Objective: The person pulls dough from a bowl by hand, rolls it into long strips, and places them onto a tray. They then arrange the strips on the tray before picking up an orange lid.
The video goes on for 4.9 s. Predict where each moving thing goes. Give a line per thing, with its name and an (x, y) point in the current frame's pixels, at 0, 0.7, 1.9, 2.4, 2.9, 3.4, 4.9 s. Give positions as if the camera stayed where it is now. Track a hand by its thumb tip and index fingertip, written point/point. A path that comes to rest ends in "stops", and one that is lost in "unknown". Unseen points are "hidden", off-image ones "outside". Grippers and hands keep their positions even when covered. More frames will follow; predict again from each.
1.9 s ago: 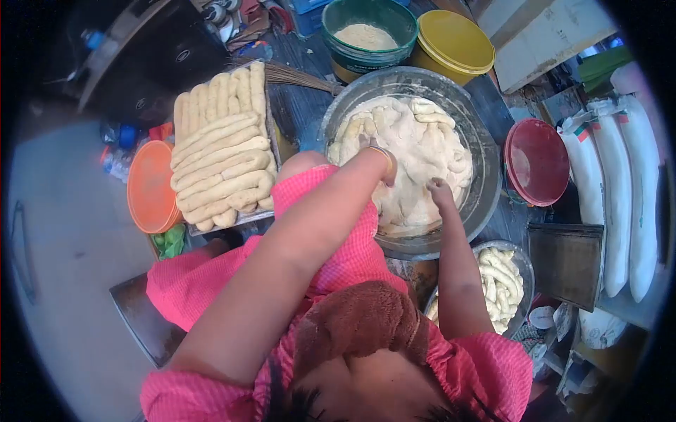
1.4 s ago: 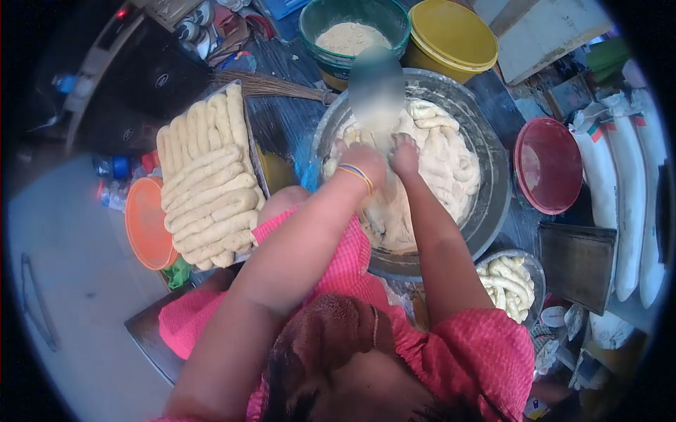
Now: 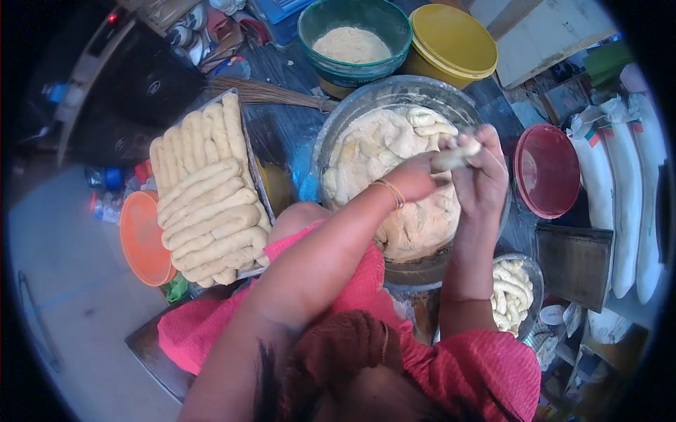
long dough strip: (454, 157) (435, 129) (421, 178) (416, 185) (422, 186) (414, 155) (437, 214)
left hand: (447, 180)/(446, 162) (434, 121)/(437, 120) (413, 134)/(389, 117) (411, 137)/(391, 119) (419, 145)/(398, 122) (422, 150)/(405, 130) (418, 237)/(422, 225)
right hand: (477, 156)/(483, 137) (443, 172)/(446, 165) (442, 215)/(456, 207) (449, 220)/(454, 216) (444, 211)/(457, 195) (399, 179)/(396, 167) (438, 232)/(447, 207)

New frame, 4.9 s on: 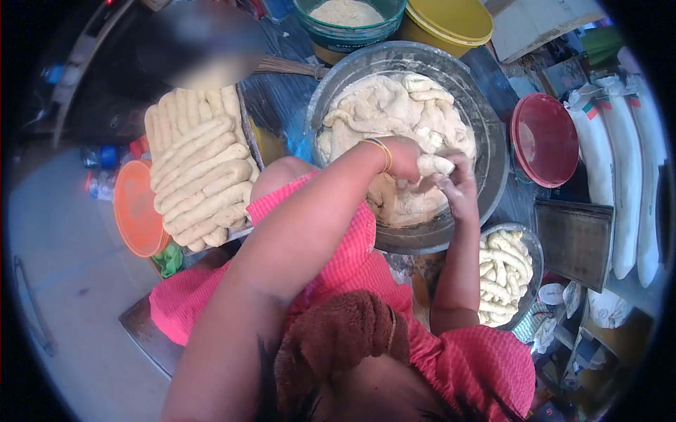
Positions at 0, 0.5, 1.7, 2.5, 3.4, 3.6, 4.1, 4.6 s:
long dough strip: (433, 165) (392, 186) (406, 149) (434, 160) (434, 170) (443, 133) (429, 135) (427, 137)
left hand: (414, 188)/(418, 177) (384, 176)/(380, 166) (394, 158)/(388, 135) (403, 160)/(397, 139) (404, 164)/(399, 144) (403, 164)/(398, 144) (400, 164)/(394, 141) (393, 166)/(388, 141)
right hand: (434, 182)/(443, 158) (413, 208)/(418, 199) (393, 166)/(395, 153) (497, 182)/(505, 176) (450, 182)/(456, 170) (460, 152)/(475, 146) (400, 200)/(412, 199) (371, 197)/(378, 183)

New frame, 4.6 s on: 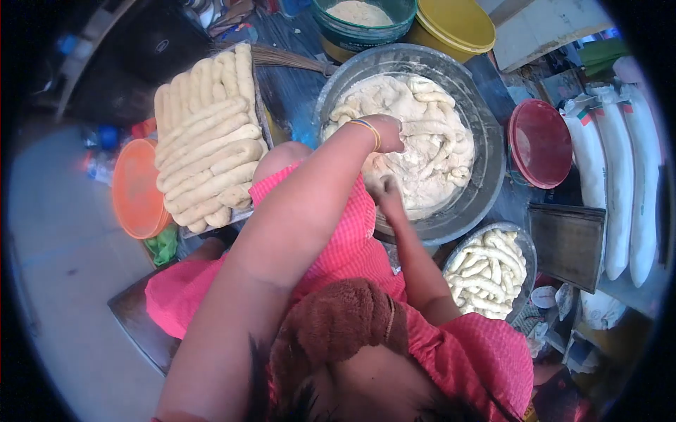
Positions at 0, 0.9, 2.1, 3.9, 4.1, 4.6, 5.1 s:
pale curved dough strip: hidden hidden hidden hidden hidden (478, 183) (463, 168)
right hand: (374, 187)/(381, 176) (387, 187)/(394, 182) (372, 189)/(380, 182) (381, 197)/(381, 192) (394, 198)/(392, 192) (518, 191)/(516, 184) (427, 164)/(438, 165)

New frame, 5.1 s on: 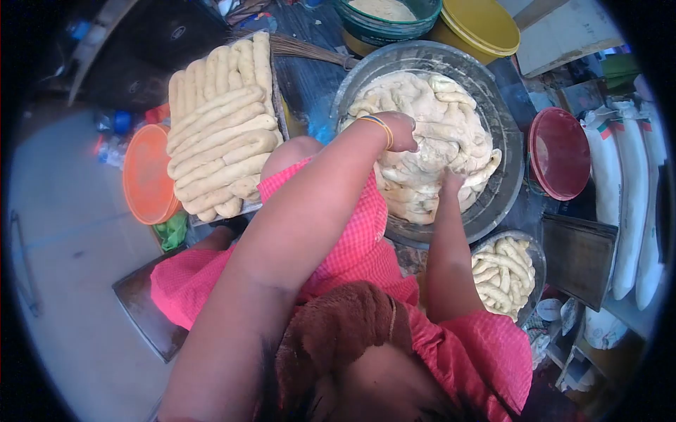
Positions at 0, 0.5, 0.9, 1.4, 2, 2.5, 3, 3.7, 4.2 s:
long dough strip: (445, 135) (447, 138) (441, 160) (438, 166) (433, 156) (407, 165) (387, 172) (397, 160) (577, 113)
right hand: (445, 166)/(455, 167) (447, 180)/(444, 178) (432, 194)/(426, 191) (435, 169)/(450, 173) (430, 192)/(449, 175) (389, 191)/(393, 184) (390, 162)/(403, 148) (411, 184)/(416, 170) (635, 180)/(642, 130)

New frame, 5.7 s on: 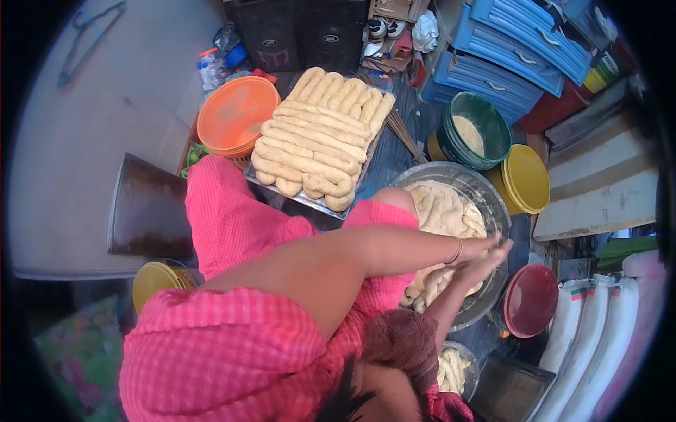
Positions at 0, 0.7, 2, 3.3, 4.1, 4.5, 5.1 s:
long dough strip: (449, 274) (511, 241) (310, 79) (344, 109) (349, 113) (334, 105) (334, 105)
left hand: (502, 235)/(496, 247) (641, 176)/(631, 200) (298, 13)/(296, 20) (308, 96)/(308, 86) (348, 105)/(346, 87) (510, 142)/(503, 121) (452, 198)/(457, 176)
right hand: (497, 253)/(506, 245) (446, 254)/(452, 255) (384, 109)/(386, 107) (378, 108)/(382, 111) (360, 114)/(366, 95) (465, 166)/(473, 161) (418, 230)/(433, 231)

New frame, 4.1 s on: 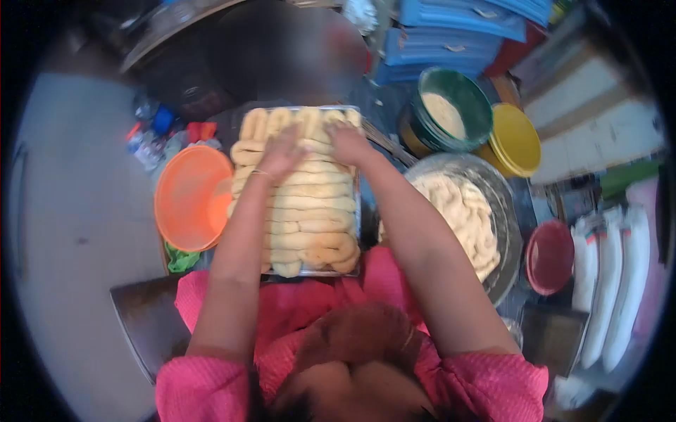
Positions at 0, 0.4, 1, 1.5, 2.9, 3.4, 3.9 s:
long dough strip: (312, 148) (286, 142) stops
long dough strip: hidden hidden hidden (467, 257) (489, 279) (518, 271) (495, 232)
left hand: (311, 151)/(299, 126) (527, 169)/(510, 134) (459, 213)/(456, 185) (461, 239)/(474, 213) (539, 268)/(525, 257) (625, 247)/(608, 243) (595, 267)/(576, 251)
right hand: (327, 151)/(325, 124) (466, 178)/(472, 166) (425, 234)/(439, 228) (486, 248)/(487, 235) (554, 247)/(546, 229) (482, 266)/(500, 240) (468, 253)/(465, 256)

